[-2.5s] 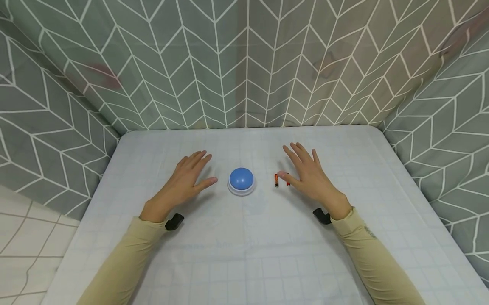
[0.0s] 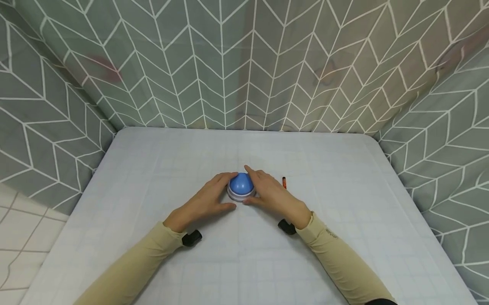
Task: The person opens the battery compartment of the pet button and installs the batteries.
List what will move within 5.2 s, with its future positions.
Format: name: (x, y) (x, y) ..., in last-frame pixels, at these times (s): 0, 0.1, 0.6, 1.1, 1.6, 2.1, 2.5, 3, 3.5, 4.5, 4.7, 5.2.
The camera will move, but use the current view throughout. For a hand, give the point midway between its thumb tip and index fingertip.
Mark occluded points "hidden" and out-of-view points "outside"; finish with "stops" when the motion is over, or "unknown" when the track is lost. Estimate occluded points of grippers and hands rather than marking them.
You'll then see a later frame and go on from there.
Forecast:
right hand: (242, 186) (243, 185) (244, 185) (244, 181) (248, 186) (245, 183) (243, 184) (243, 185) (238, 191) (238, 201) stops

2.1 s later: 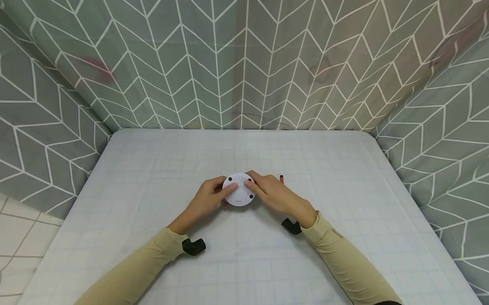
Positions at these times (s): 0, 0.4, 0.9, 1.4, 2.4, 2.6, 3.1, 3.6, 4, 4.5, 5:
right hand: (241, 182) (240, 183) (239, 184) (235, 191) (234, 200) stops

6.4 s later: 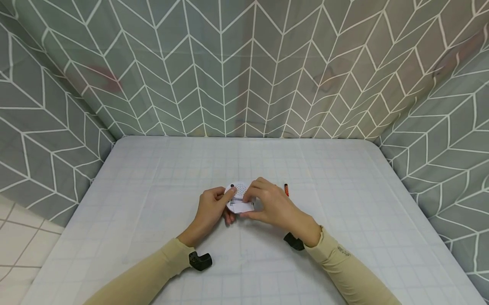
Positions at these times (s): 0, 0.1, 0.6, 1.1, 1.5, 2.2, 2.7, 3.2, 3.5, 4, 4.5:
white battery cover: (244, 207) (244, 207) (251, 198) (265, 186) (277, 182) (290, 183) (291, 184) (294, 182) (301, 178) (304, 179) (300, 181)
right hand: (241, 212) (242, 211) (249, 201) (264, 190) (273, 184) (288, 178) (290, 187) (294, 184) (303, 180) (302, 180) (288, 184)

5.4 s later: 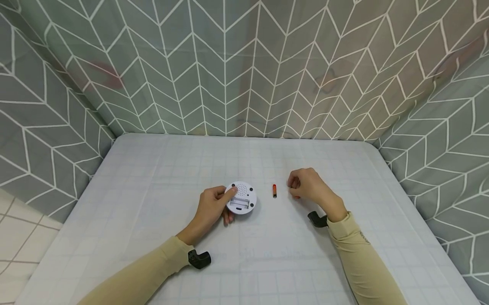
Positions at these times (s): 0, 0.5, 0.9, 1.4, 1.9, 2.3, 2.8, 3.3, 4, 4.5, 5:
red and black battery: (285, 185) (281, 182) (268, 186) (252, 192) (246, 197) (242, 200) (239, 200) (236, 201) (235, 202) stops
right hand: (291, 190) (279, 182) (265, 184) (255, 190) (249, 197) (244, 201) (243, 204) (241, 208) (242, 203) (237, 205) (237, 204)

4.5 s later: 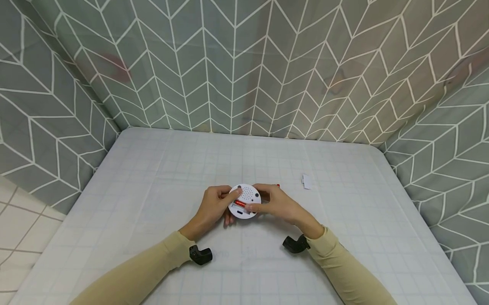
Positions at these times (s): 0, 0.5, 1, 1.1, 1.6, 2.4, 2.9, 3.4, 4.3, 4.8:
red and black battery: (279, 191) (279, 191) (279, 191) (279, 191) (279, 191) (279, 191) hidden hidden (274, 194) (260, 197)
right hand: (242, 203) (242, 203) (244, 200) (245, 199) (254, 191) (271, 183) (274, 187) (276, 191) (267, 188) (259, 191)

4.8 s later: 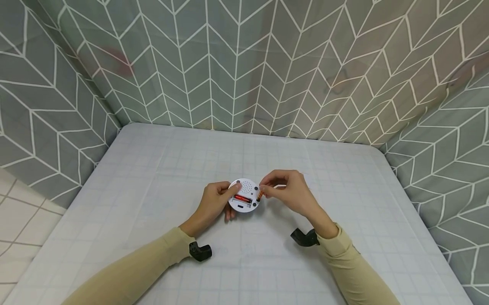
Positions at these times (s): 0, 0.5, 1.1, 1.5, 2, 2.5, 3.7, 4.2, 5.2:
red and black battery: (261, 195) (246, 195) (241, 198) (240, 198) (241, 200) stops
right hand: (260, 189) (250, 197) (243, 200) (242, 201) (241, 204) (241, 205) (234, 210) (235, 208) (238, 209)

